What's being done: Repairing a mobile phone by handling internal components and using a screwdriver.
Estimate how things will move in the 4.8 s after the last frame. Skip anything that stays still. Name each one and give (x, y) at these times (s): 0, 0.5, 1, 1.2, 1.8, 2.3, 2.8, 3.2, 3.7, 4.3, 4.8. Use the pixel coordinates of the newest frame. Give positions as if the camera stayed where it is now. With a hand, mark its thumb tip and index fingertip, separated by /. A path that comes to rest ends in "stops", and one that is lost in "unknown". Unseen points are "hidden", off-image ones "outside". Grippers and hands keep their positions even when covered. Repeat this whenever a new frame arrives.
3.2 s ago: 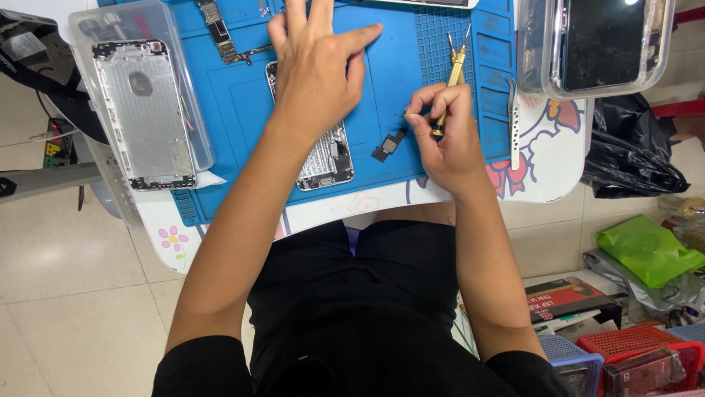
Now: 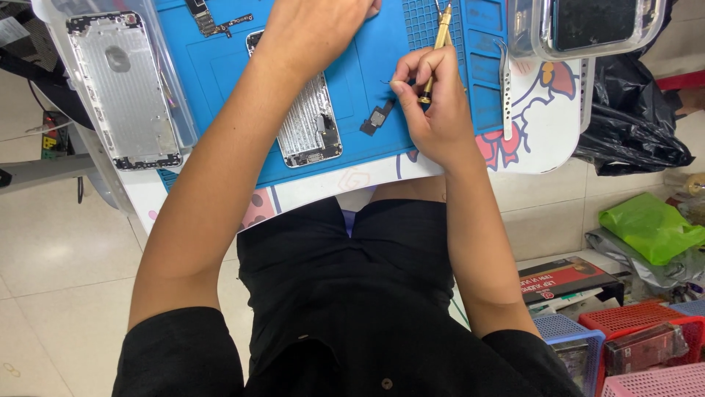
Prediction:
gold screwdriver with black cap: (437, 53) (437, 55) (436, 55) (436, 55) (434, 52) (434, 51) (410, 61) (390, 56) (388, 58) (398, 72) (395, 146)
small silver metal bracket: (387, 84) (386, 83) (385, 85) (385, 83) (382, 81) (382, 84) (363, 75) (349, 71) (348, 72) (339, 85) (339, 85)
right hand: (396, 82)/(422, 79) (395, 84)/(421, 81) (394, 83)/(420, 82) (395, 82)/(421, 79) (393, 81)/(420, 83) (393, 82)/(419, 80) (377, 68)/(402, 68) (370, 63)/(385, 57) (368, 65)/(382, 60) (374, 72)/(377, 68) (405, 148)/(381, 138)

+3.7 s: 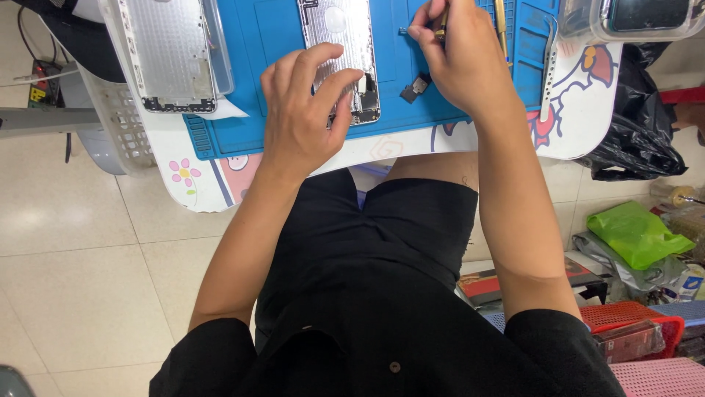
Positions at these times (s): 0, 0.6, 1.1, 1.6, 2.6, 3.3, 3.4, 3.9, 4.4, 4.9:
gold screwdriver with black cap: (444, 21) (462, 32) (448, 110) (411, 110) (402, 109) (392, 119) (390, 126) (370, 125) (359, 121) (359, 122)
left hand: (346, 98)/(358, 78) (341, 97)/(354, 83) (345, 156)/(335, 107) (357, 177)/(336, 109) (359, 170)/(339, 102) (360, 172)/(340, 104) stops
right hand: (420, 28)/(438, 22) (436, 30)/(442, 25) (463, 110)/(429, 103) (400, 113)/(395, 107) (385, 109)/(385, 108) (366, 119)/(374, 112) (359, 126)/(367, 120) (357, 133)/(381, 120) (358, 126)/(370, 114) (353, 132)/(372, 119)

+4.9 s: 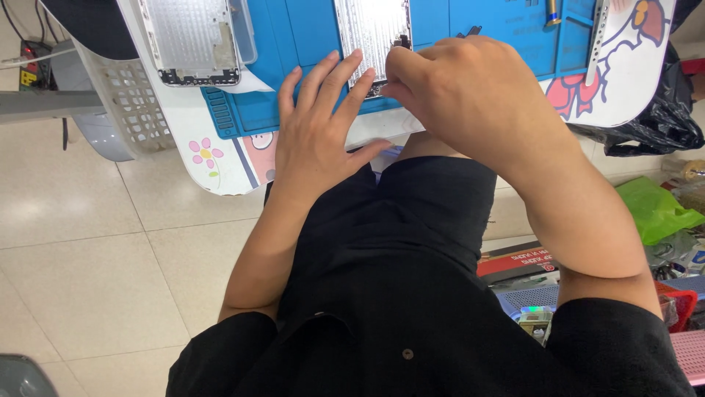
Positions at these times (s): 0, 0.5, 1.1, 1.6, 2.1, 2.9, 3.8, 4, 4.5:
gold screwdriver with black cap: (400, 81) (401, 82) (405, 82) (437, 82) (501, 15) (505, 16) (514, 19) stops
left hand: (388, 146)/(373, 73) (386, 147)/(370, 73) (389, 147)/(373, 73) (390, 147)/(373, 72) (392, 148)/(372, 70) (456, 74)/outside (467, 71)/outside (463, 74)/outside (422, 102)/(408, 30)
right hand: (391, 95)/(414, 78) (413, 97)/(404, 69) (406, 94)/(400, 63) (422, 91)/(415, 57) (505, 17)/(510, 10) (503, 11)/(514, 17) (511, 9)/(525, 15) stops

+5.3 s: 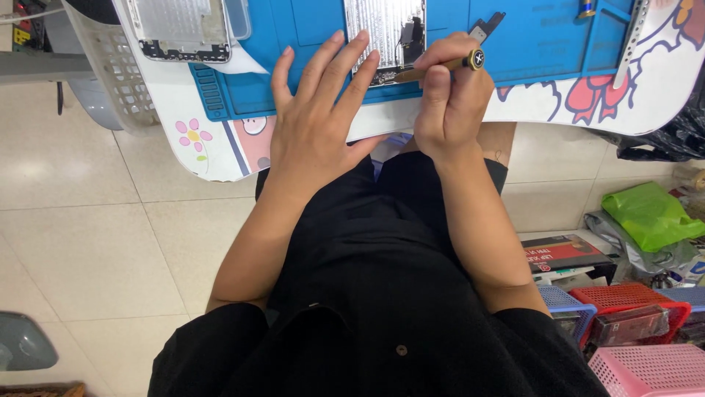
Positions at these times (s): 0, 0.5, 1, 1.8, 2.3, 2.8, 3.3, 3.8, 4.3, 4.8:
gold screwdriver with black cap: (434, 69) (432, 71) (433, 78) (433, 83) (411, 79) (389, 75) (400, 75) (407, 76) (387, 78) (400, 77)
right hand: (435, 66)/(428, 62) (429, 71)/(422, 67) (422, 77)/(420, 72) (404, 81)/(418, 80) (374, 93)/(401, 77) (373, 87)/(381, 60) (380, 85)/(387, 27) (399, 87)/(409, 24) (378, 82)/(393, 40) (396, 76)/(388, 36)

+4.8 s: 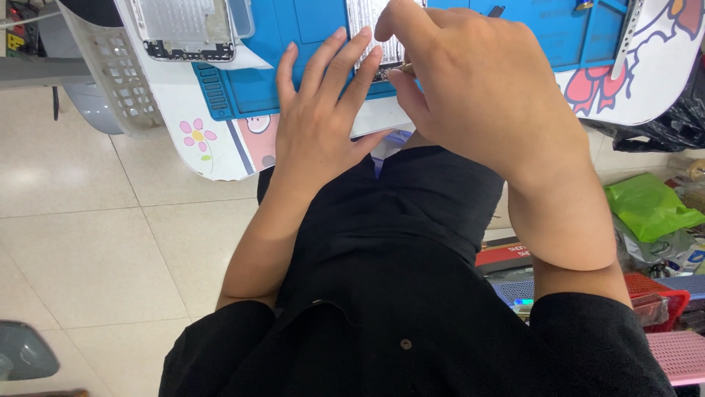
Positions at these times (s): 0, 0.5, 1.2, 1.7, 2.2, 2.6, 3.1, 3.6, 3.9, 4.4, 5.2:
gold screwdriver with black cap: (405, 68) (421, 71) (448, 62) (505, 34) (529, 18) (526, 17) (522, 16) (524, 13) (529, 15) (532, 15) (522, 17)
left hand: (390, 134)/(379, 49) (389, 133)/(380, 51) (387, 130)/(378, 50) (389, 133)/(381, 51) (407, 104)/(386, 23) (455, 65)/outside (459, 71)/outside (457, 69)/outside (459, 65)/outside (457, 64)/outside (519, 210)/(547, 164)
right hand: (400, 68)/(393, 27) (400, 74)/(401, 44) (445, 73)/(446, 30) (505, 32)/(520, 9) (533, 0)/(534, 9) (535, 2)/(539, 8) (527, 3)/(531, 9) (533, 2)/(535, 7) outside/(536, 6) outside/(543, 6) (536, 3)/(532, 15)

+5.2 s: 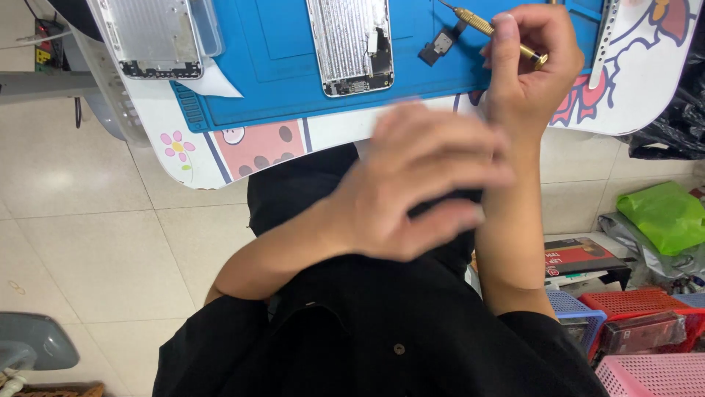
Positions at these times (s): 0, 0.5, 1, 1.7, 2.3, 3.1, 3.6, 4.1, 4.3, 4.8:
gold screwdriver with black cap: (493, 32) (490, 34) (482, 53) (415, 82) (414, 85) (376, 95) (372, 91) (367, 101) (369, 103) (375, 99)
left hand: (469, 228)/(496, 184) outside outside (366, 159)/(337, 81) (365, 146)/(347, 73) (365, 144)/(345, 81) stops
right hand: (505, 19)/(505, 29) (492, 25)/(498, 29) (501, 51)/(492, 45) (406, 87)/(409, 75) (400, 90)/(407, 77) (353, 97)/(377, 93) (354, 104)/(348, 74) (351, 116)/(349, 79) (357, 107)/(352, 81) (353, 105)/(354, 77)

